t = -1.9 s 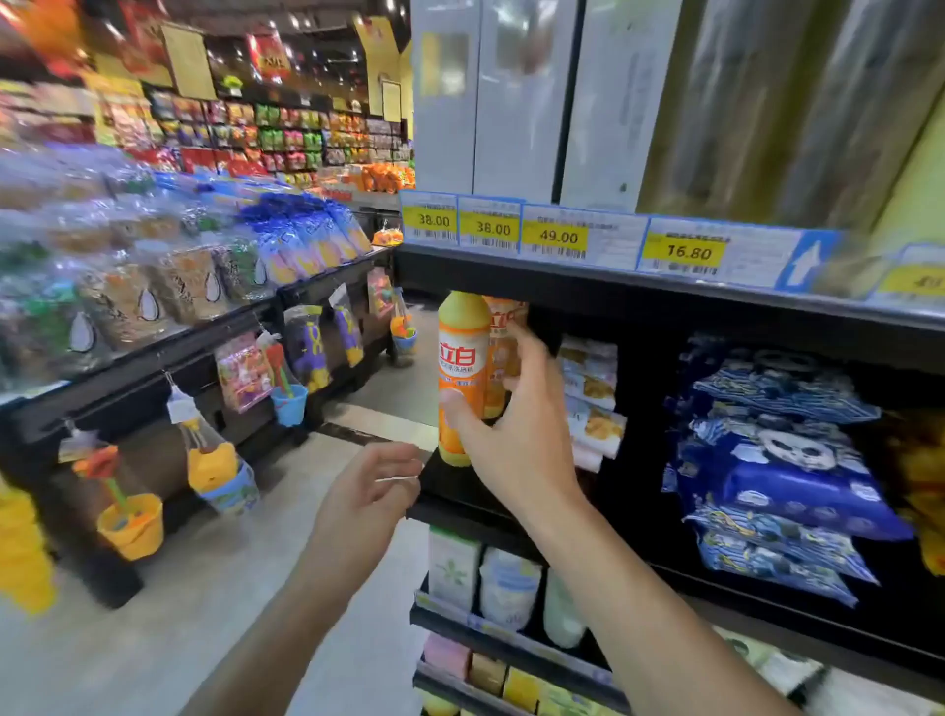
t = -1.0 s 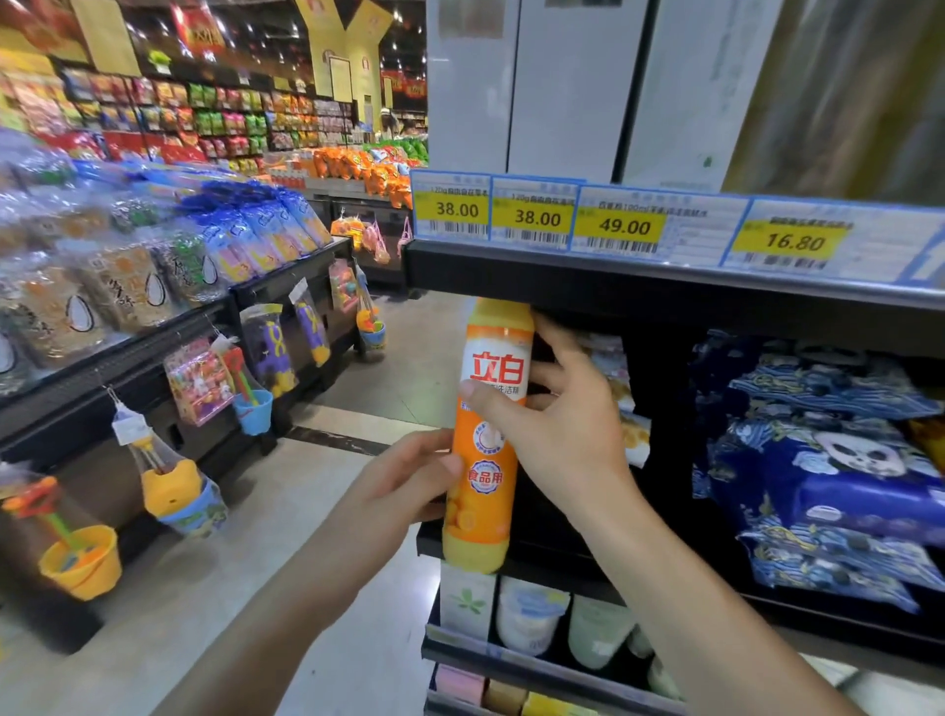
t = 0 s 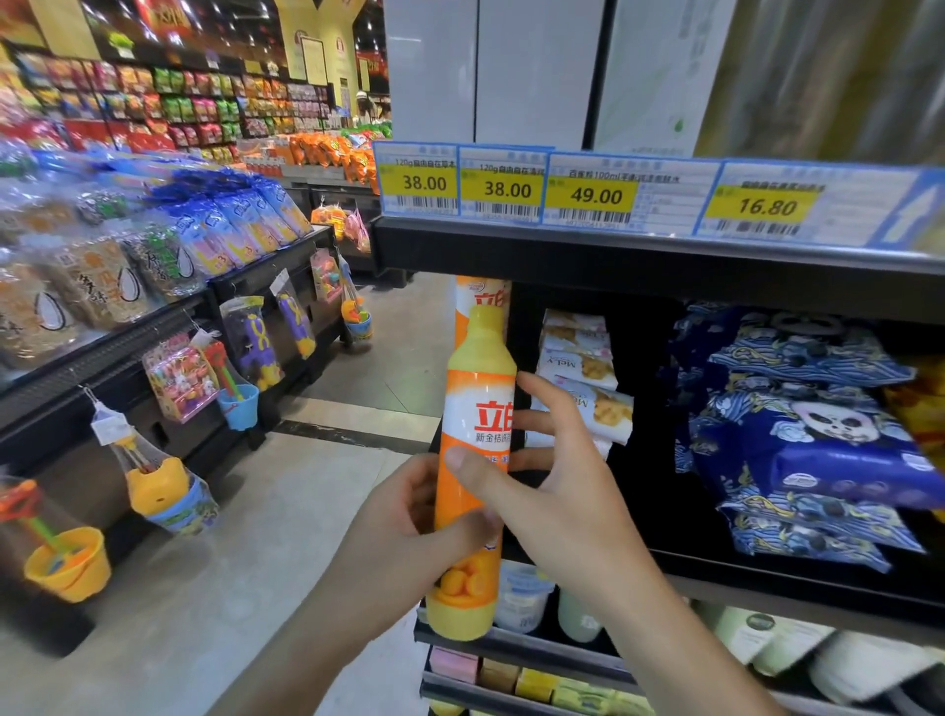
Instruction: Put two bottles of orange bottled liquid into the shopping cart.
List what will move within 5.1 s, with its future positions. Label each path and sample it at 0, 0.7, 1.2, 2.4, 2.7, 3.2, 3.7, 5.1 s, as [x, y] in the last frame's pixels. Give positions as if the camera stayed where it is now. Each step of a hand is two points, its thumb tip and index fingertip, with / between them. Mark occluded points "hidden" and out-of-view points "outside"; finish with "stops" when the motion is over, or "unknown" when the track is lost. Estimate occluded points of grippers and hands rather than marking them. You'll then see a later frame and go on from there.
orange dish soap bottle with yellow cap: [474, 472] [498, 471] [507, 465] [501, 459] [500, 463] [531, 465] [558, 481] [664, 405]
left hand: [501, 518]/[483, 459] [542, 537]/[491, 459] [512, 527]/[515, 479] [529, 523]/[484, 462] [544, 529]/[481, 460] [535, 531]/[522, 463] [573, 541]/[563, 484] [465, 522]/[452, 462]
right hand: [449, 456]/[516, 359] [471, 437]/[504, 386] [515, 434]/[504, 395] [454, 460]/[529, 362] [453, 454]/[511, 380] [526, 460]/[521, 399] [536, 488]/[554, 409] [624, 455]/[674, 388]

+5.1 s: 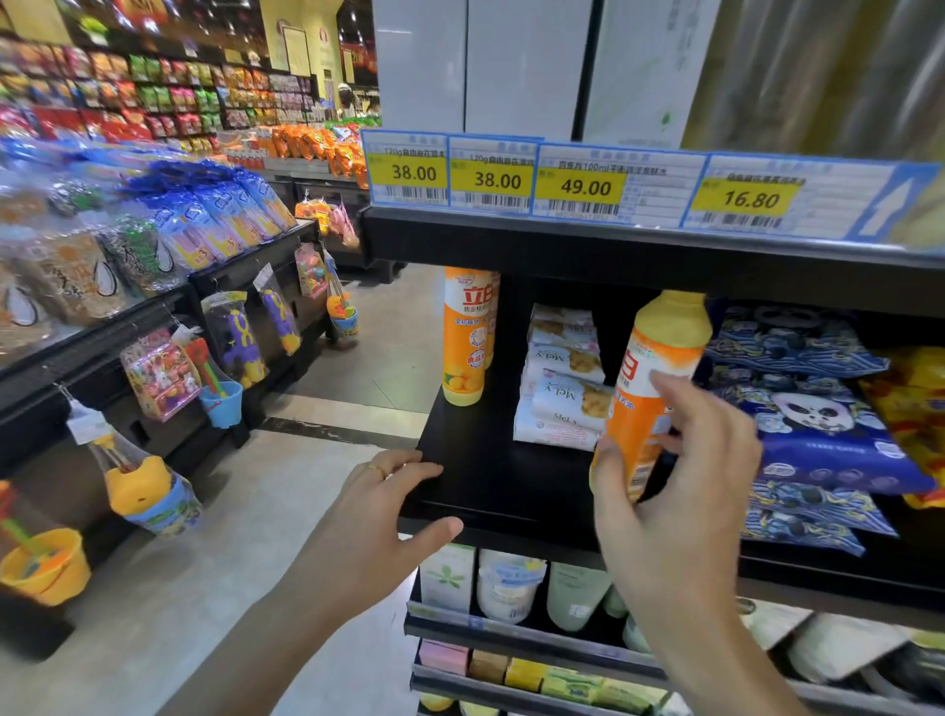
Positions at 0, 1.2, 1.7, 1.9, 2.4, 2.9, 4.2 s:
orange dish soap bottle with yellow cap: [468, 331] [453, 359] [442, 433] [465, 466] [481, 481] [481, 480] [472, 474]
left hand: [455, 514]/[441, 456] [415, 487]/[416, 444] [481, 538]/[483, 477] [503, 561]/[483, 497] [486, 535]/[498, 512] [491, 534]/[488, 505] [473, 528]/[493, 507]
right hand: [611, 445]/[660, 379] [426, 369]/[470, 337] [388, 472]/[458, 392] [431, 474]/[495, 373] [457, 492]/[504, 400] [472, 489]/[492, 399] [455, 471]/[468, 411]

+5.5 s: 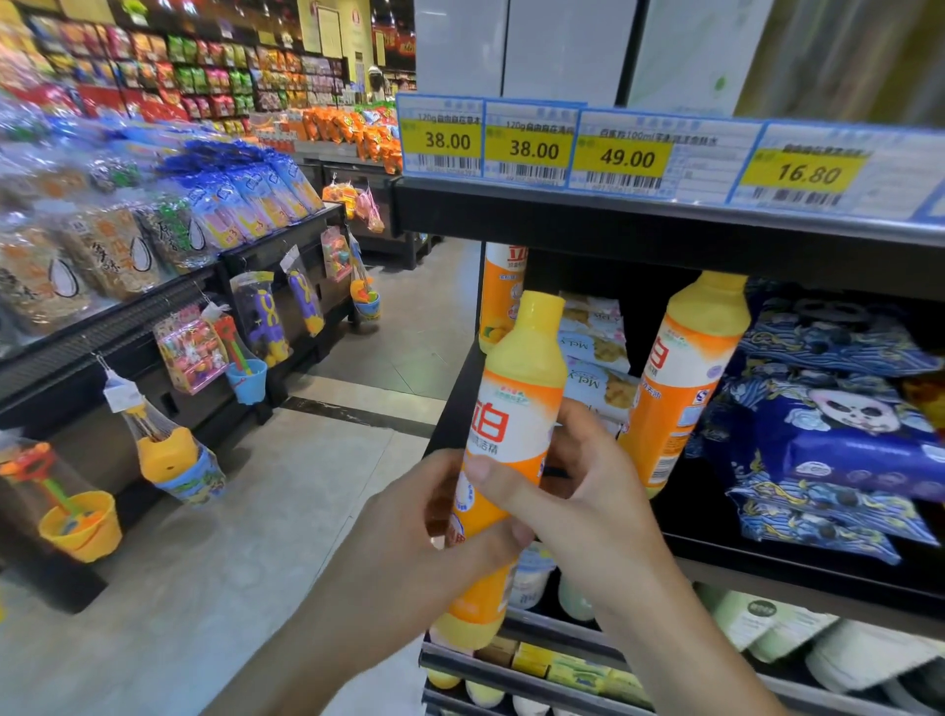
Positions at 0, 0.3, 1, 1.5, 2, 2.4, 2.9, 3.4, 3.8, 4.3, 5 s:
orange dish soap bottle with yellow cap: [681, 384] [681, 384] [678, 382] [676, 509] outside hidden hidden hidden hidden hidden outside
orange dish soap bottle with yellow cap: [501, 469] [511, 478] [518, 442] [513, 459] outside hidden hidden hidden hidden outside outside
left hand: [531, 527]/[515, 462] [538, 527]/[535, 463] [563, 481]/[527, 429] [513, 500]/[535, 461] outside unknown
right hand: [468, 469]/[506, 405] [488, 469]/[504, 415] [626, 405]/[704, 362] [643, 500]/[691, 480] outside unknown

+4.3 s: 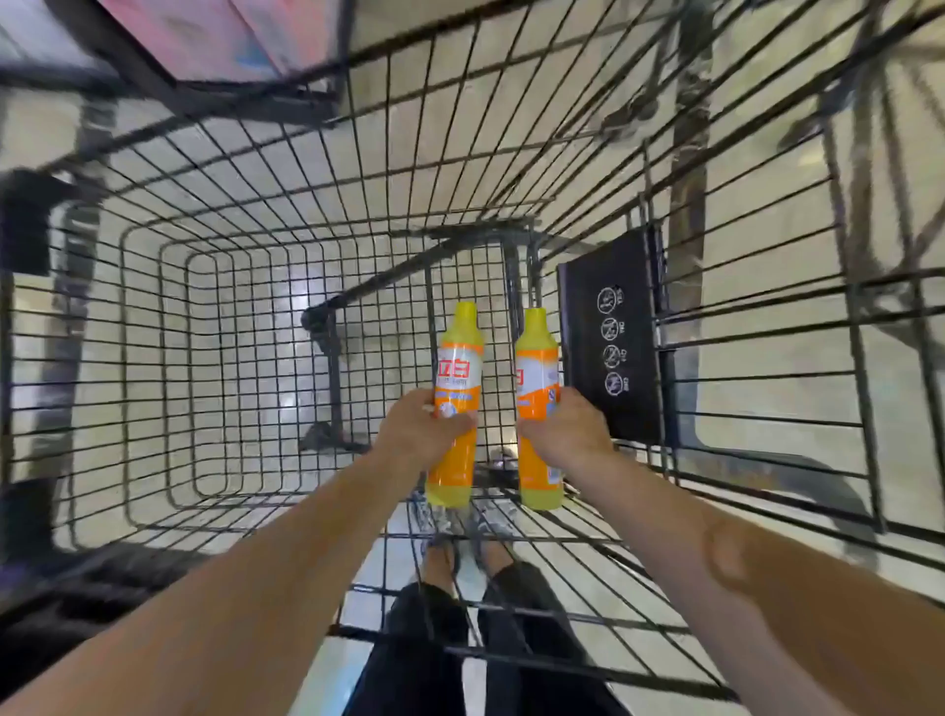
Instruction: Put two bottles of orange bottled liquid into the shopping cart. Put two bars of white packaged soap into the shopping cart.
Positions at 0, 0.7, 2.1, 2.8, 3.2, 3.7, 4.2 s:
orange dish soap bottle with yellow cap: [539, 409] [517, 393] hidden hidden hidden hidden hidden
orange dish soap bottle with yellow cap: [456, 404] [477, 399] hidden hidden hidden hidden hidden

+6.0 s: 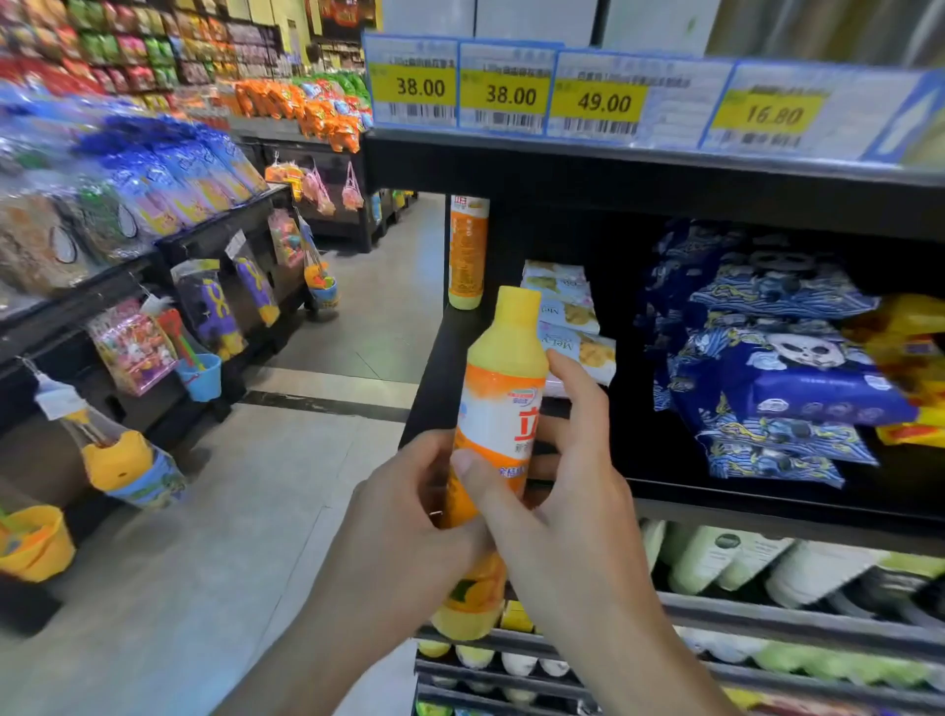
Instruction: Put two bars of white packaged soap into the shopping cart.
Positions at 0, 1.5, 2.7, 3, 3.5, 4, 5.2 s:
orange dish soap bottle with yellow cap: [492, 461] [521, 470] [527, 460] [522, 462] [526, 453] [519, 455] [525, 468]
left hand: [519, 519]/[500, 440] [547, 518]/[537, 467] [541, 503]/[533, 468] [527, 509]/[542, 480] [548, 513]/[532, 465] [554, 511]/[495, 454] [537, 522]/[533, 474]
right hand: [466, 473]/[500, 365] [515, 458]/[577, 344] [516, 443]/[528, 402] [521, 448]/[530, 405] [537, 435]/[537, 373] [481, 431]/[567, 379] [554, 418]/[529, 370]

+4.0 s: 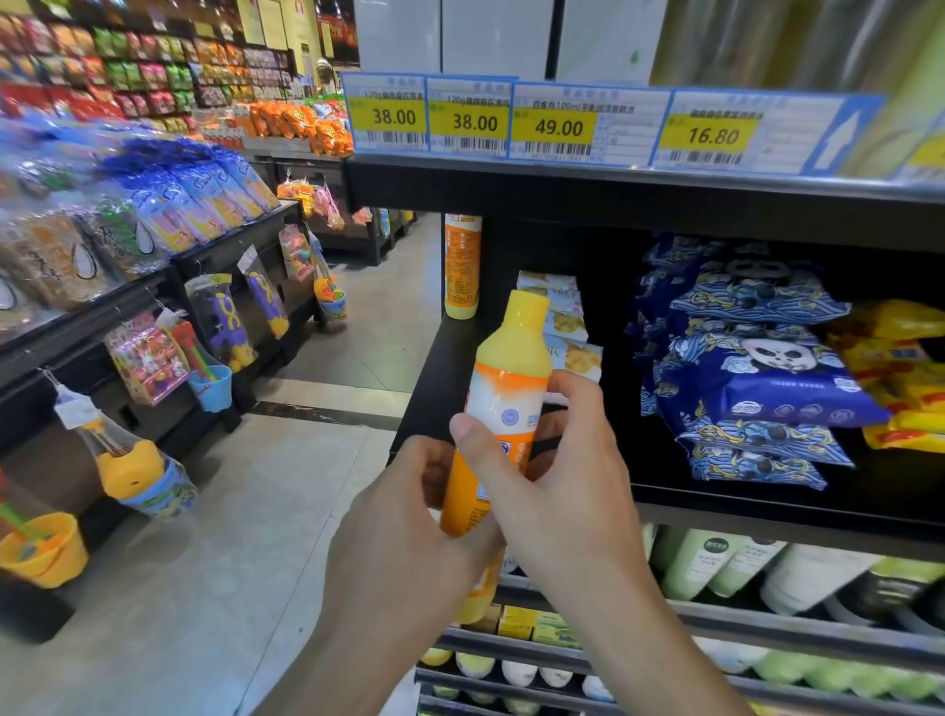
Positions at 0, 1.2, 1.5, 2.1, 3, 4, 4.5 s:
orange dish soap bottle with yellow cap: [496, 455] [499, 466] [494, 474] [511, 462] [562, 376] [611, 339] [611, 339]
left hand: [524, 505]/[474, 454] [504, 514]/[509, 473] [511, 525]/[498, 479] [525, 513]/[499, 462] [496, 459]/[477, 400] [421, 465]/[420, 409] [396, 460]/[415, 402]
right hand: [454, 430]/[537, 381] [520, 417]/[501, 372] [489, 418]/[514, 353] [473, 443]/[513, 389] [532, 391]/[579, 322] [428, 321]/[465, 281] [443, 254]/[462, 252]

